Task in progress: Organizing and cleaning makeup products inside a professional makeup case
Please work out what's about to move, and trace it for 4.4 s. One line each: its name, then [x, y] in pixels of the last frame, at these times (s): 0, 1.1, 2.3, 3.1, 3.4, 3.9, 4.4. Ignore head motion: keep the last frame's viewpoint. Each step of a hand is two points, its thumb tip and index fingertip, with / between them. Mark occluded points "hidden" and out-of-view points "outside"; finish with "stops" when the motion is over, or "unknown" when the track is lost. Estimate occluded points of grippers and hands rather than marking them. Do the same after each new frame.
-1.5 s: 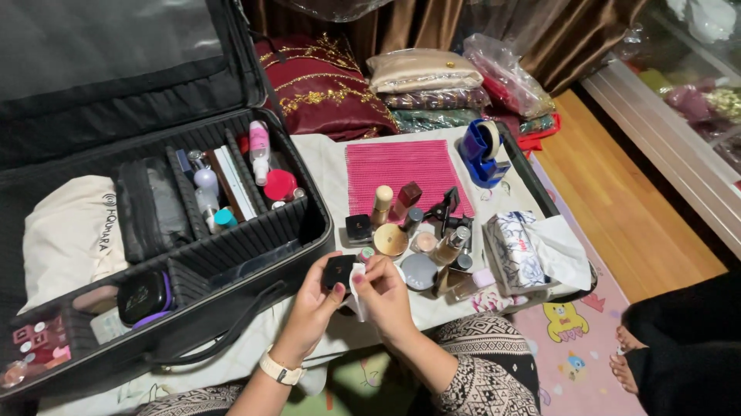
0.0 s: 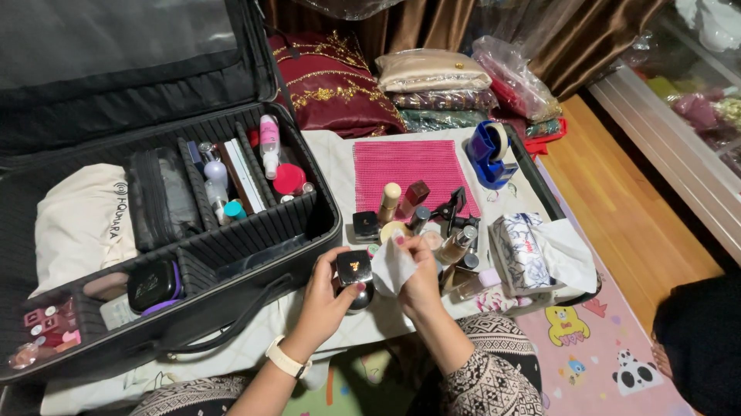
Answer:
black-lidded square cosmetic jar: [353, 268] [344, 285] [343, 288] [339, 288] [341, 285] [347, 283] [331, 287]
white tissue: [391, 267] [364, 287] [359, 291] [352, 284] [352, 281] [353, 264] [338, 276]
left hand: [359, 289]/[349, 251] [364, 306]/[338, 248] [360, 310]/[333, 245] [362, 305]/[323, 243] [361, 303]/[322, 241] [360, 304]/[321, 241] [353, 301]/[313, 241]
right hand: [398, 247]/[402, 251] [352, 279]/[367, 278] [352, 275]/[363, 275] [349, 282]/[359, 281] [349, 277]/[360, 278] [348, 256]/[360, 259] [338, 280]/[348, 278]

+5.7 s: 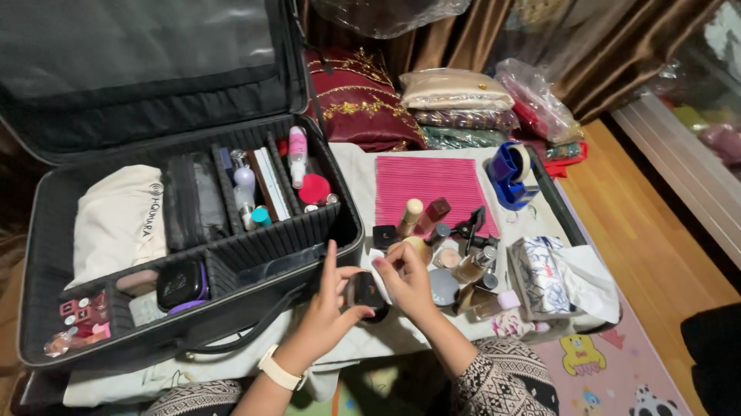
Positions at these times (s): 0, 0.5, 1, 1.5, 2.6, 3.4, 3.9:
black-lidded square cosmetic jar: [364, 290] [353, 294] [336, 305] [339, 302] [278, 276] [271, 278] [261, 281]
white tissue: [381, 272] [360, 292] [349, 298] [353, 293] [291, 269] [272, 268] [268, 274]
left hand: [370, 313]/[332, 244] [365, 319]/[334, 246] [347, 327]/[306, 256] [348, 324]/[305, 261] [299, 292]/[251, 235] [287, 297]/[245, 242] [283, 297]/[242, 248]
right hand: [377, 263]/[388, 267] [360, 295]/[370, 291] [348, 300]/[358, 296] [353, 293]/[362, 291] [284, 265]/[303, 266] [260, 261]/[276, 257] [251, 274]/[269, 272]

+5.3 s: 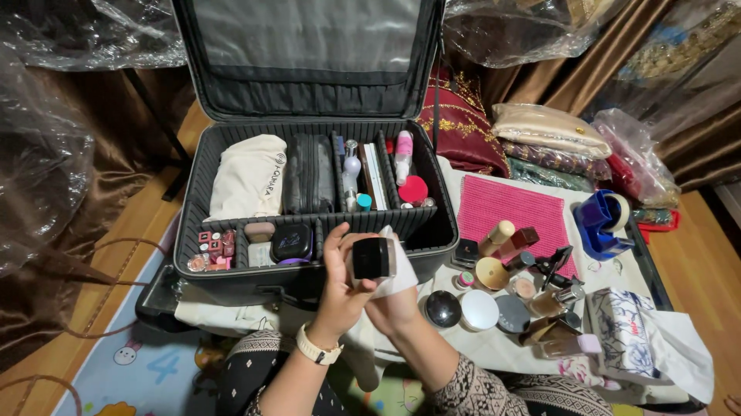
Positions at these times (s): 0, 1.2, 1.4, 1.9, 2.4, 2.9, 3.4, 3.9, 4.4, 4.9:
black-lidded square cosmetic jar: [372, 259] [365, 249] [371, 252] [352, 268] [378, 264] [387, 263] [387, 271] [398, 285] [394, 289] [394, 328]
white tissue: [397, 266] [418, 283] [428, 272] [365, 258] [384, 237] [437, 260] [417, 272] [424, 284] [468, 312] [504, 318]
left hand: [377, 289]/[346, 223] [379, 267]/[324, 227] [385, 270]/[336, 233] [374, 272]/[345, 245] [390, 277]/[352, 243] [399, 285]/[335, 242] [393, 297]/[346, 241] [406, 311]/[357, 244] [403, 312]/[369, 256] [392, 345]/[383, 314]
right hand: [396, 236]/[372, 243] [432, 249]/[424, 248] [445, 245]/[445, 247] [363, 234]/[375, 236] [386, 211]/[395, 213] [481, 223]/[455, 228] [422, 238]/[400, 244] [415, 243]/[402, 254] [471, 268]/[472, 277] [503, 279]/[500, 282]

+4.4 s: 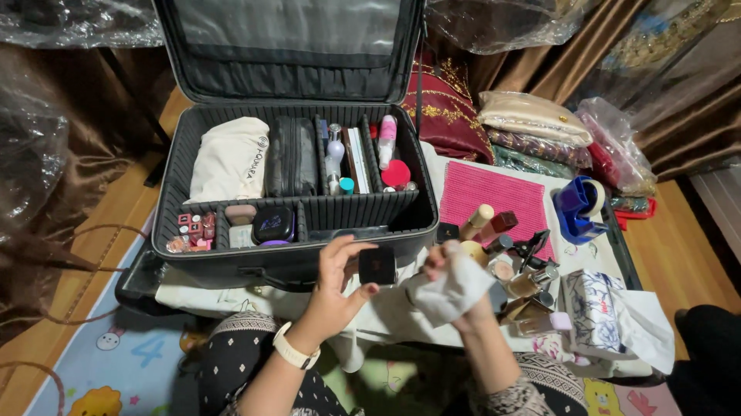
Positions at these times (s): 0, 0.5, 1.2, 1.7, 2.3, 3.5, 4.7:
black-lidded square cosmetic jar: [376, 266] [378, 306] [367, 299] [367, 296] [363, 295] [366, 296] [374, 291]
white tissue: [449, 289] [483, 294] [463, 305] [460, 306] [460, 305] [498, 301] [523, 295]
left hand: [384, 288]/[352, 235] [377, 323]/[367, 293] [368, 314]/[357, 298] [367, 310]/[356, 294] [362, 310]/[356, 283] [365, 315]/[356, 284] [468, 249]/[448, 215]
right hand: [452, 246]/[452, 255] [482, 257]/[480, 260] [452, 268]/[453, 278] [448, 268]/[448, 280] [449, 266]/[450, 280] [483, 263]/[487, 269] [514, 257]/[516, 261]

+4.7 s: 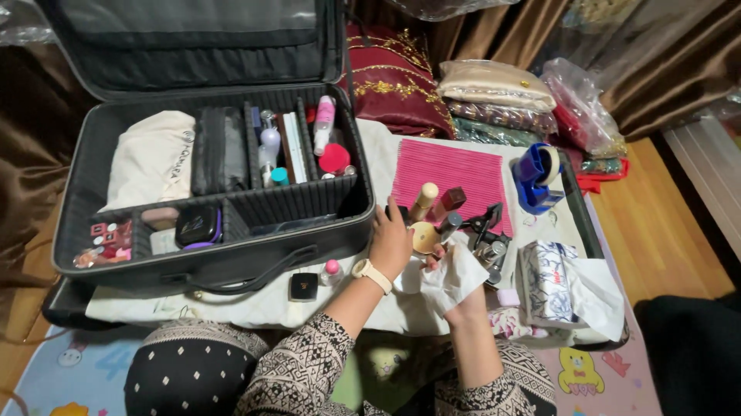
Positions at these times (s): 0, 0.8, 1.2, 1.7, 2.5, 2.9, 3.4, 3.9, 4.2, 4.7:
black-lidded square cosmetic jar: [398, 215] [400, 215] [406, 237] [350, 258] hidden hidden [322, 267] [324, 267] [331, 266] hidden
white tissue: [453, 277] [450, 279] [455, 273] [368, 259] [327, 273] [330, 271] [336, 272] [337, 278] [347, 274] [338, 282]
left hand: [412, 232]/[389, 198] [408, 231]/[391, 201] [413, 260]/[402, 213] [358, 281]/[341, 233] [334, 273]/[323, 245] [335, 279]/[323, 248] [330, 278]/[320, 244] [326, 280]/[315, 244] [335, 284]/[318, 244] [344, 292]/[331, 256]
right hand: [443, 239]/[445, 243] [446, 233]/[447, 236] [442, 233]/[443, 236] [365, 232]/[369, 239] [313, 254]/[329, 250] [327, 247]/[334, 253] [332, 248]/[332, 255] [330, 261]/[326, 248] [339, 253]/[327, 245] [324, 266]/[339, 259]

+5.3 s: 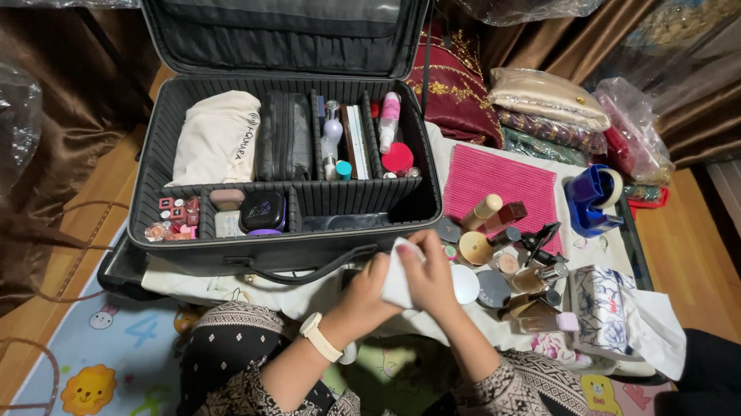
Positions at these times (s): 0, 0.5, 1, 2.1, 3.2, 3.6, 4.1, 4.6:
black-lidded square cosmetic jar: hidden [404, 296] hidden [407, 280] [401, 278] [400, 275] [400, 272] [394, 271]
white tissue: [399, 275] [402, 264] [390, 279] [448, 248] [423, 304] [396, 274] [421, 275] [432, 278]
left hand: [410, 304]/[396, 264] [417, 313]/[400, 269] [413, 312]/[399, 267] [421, 300]/[399, 260] [412, 302]/[410, 254] [403, 296]/[396, 251] stops
right hand: [402, 249]/[408, 246] [412, 238]/[419, 228] [390, 259]/[410, 231] [479, 214]/[472, 210] [433, 285]/[435, 258] [410, 253]/[416, 240] [426, 246]/[422, 236] [424, 244]/[432, 236]

